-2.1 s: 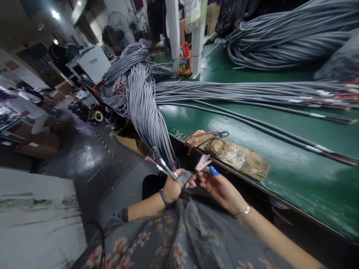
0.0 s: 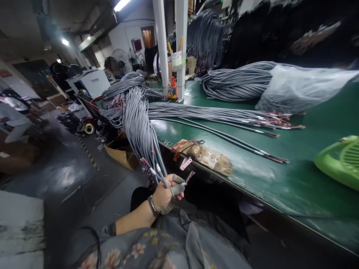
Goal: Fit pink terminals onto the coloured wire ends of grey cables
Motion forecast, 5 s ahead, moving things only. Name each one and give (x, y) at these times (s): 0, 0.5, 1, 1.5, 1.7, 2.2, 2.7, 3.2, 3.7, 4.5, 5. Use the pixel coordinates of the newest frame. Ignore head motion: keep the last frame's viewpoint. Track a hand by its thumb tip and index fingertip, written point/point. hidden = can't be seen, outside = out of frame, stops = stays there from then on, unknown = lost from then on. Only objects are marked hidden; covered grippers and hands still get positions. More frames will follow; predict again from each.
bunch of grey cables with coloured wire ends: (165, 182) (163, 184) (167, 194) (171, 209) (170, 198) (170, 191) (168, 191) (172, 201) (172, 199) (171, 196) (171, 201)
red-handled scissors: hidden hidden (243, 239) (190, 195) (194, 195) (199, 195) (199, 194) (198, 197) (197, 198) (196, 211) (195, 212)
left hand: (186, 185)/(183, 185) (184, 188)/(181, 192) (185, 195)/(180, 200) (175, 206)/(175, 204) (179, 200)/(177, 205) (187, 196)/(181, 200) (185, 190)/(180, 196) (179, 203)/(181, 201) unknown

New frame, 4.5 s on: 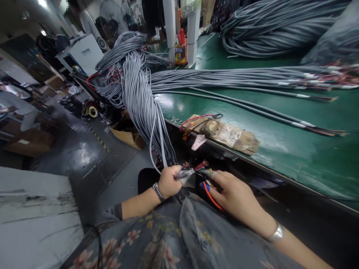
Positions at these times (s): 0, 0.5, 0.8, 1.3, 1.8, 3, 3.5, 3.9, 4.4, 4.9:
bunch of grey cables with coloured wire ends: (179, 176) (180, 180) (179, 182) (179, 179) (178, 177) (163, 166) (165, 161) (164, 160) (170, 164) (177, 164)
left hand: (192, 176)/(185, 181) (187, 181)/(191, 181) (186, 183)/(189, 183) (187, 181)/(187, 181) (191, 180)/(185, 182) (183, 166)/(180, 169) (185, 161)/(179, 167) (183, 161)/(185, 168) (192, 169)/(188, 177) (196, 169)/(187, 177)
right hand: (207, 183)/(203, 181) (204, 184)/(202, 184) (204, 184)/(202, 186) (199, 183)/(198, 184) (200, 185)/(199, 184) unknown

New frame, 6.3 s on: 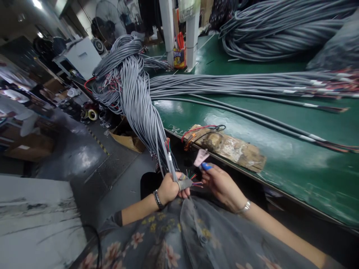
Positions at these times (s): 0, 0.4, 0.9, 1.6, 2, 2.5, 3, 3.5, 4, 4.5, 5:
bunch of grey cables with coloured wire ends: (174, 176) (176, 176) (175, 168) (178, 165) (179, 164) (177, 170) (176, 171) (178, 167) (172, 170) (171, 170) (175, 169)
left hand: (197, 178)/(188, 191) (198, 181)/(189, 192) (196, 176)/(188, 184) (198, 173)/(190, 179) (199, 173)/(191, 179) (199, 179)/(191, 185) (199, 175)/(191, 185) (200, 174)/(193, 180) (195, 175)/(187, 184) (193, 171)/(187, 179) (196, 169)/(191, 176)
right hand: (200, 165)/(202, 172) (191, 170)/(195, 174) (210, 152)/(198, 161) (205, 152)/(200, 162) (205, 151)/(199, 161) (210, 152)/(197, 162) (203, 154)/(197, 162) (208, 151)/(197, 158) (204, 153)/(196, 159) (206, 152)/(197, 158) (205, 153)/(199, 162)

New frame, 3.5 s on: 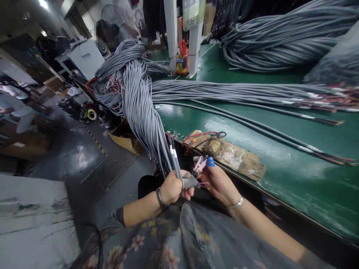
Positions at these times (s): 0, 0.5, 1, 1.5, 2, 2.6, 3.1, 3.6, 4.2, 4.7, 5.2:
bunch of grey cables with coloured wire ends: (178, 173) (172, 175) (171, 175) (175, 174) (173, 177) (173, 176) (172, 174) (173, 174) (172, 174) (170, 177) (173, 176)
left hand: (201, 180)/(193, 186) (195, 181)/(187, 190) (194, 177)/(187, 185) (197, 175)/(191, 182) (198, 180)/(191, 189) (196, 176)/(190, 183) (195, 174)/(189, 180) (196, 177)/(190, 185) (196, 177)/(190, 185) (192, 177)/(187, 184) (195, 175)/(189, 184)

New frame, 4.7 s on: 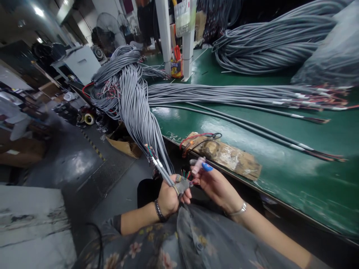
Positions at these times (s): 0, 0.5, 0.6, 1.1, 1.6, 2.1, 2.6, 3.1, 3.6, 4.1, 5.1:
right hand: (203, 162)/(194, 165) (202, 164)/(195, 167) (201, 165)/(196, 168) (206, 162)/(196, 168) (203, 161)/(195, 162) (209, 161)/(194, 165) (202, 177)/(192, 179) (190, 183)/(191, 183) (188, 181)/(192, 183) (203, 162)/(197, 169) (205, 164)/(194, 175)

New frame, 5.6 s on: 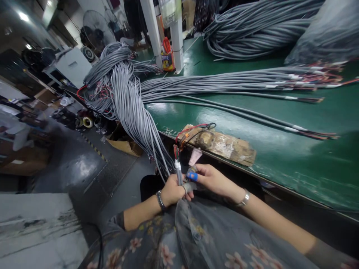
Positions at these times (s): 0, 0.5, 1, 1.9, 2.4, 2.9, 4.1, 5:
bunch of grey cables with coloured wire ends: (179, 177) (172, 175) (169, 175) (171, 176) (169, 175) (165, 174) (165, 175) (169, 169)
left hand: (202, 184)/(192, 188) (194, 177)/(189, 186) (190, 175)/(185, 182) (193, 178)/(188, 185) (189, 174)/(185, 181) (184, 170)/(181, 177) (185, 171)/(181, 178) (191, 169)/(186, 176)
right hand: (188, 175)/(193, 179) (190, 175)/(193, 178) (191, 170)/(193, 177) (184, 175)/(188, 176) (183, 172)/(187, 174) (186, 175)/(191, 178) (184, 172)/(187, 173) (198, 154)/(194, 163)

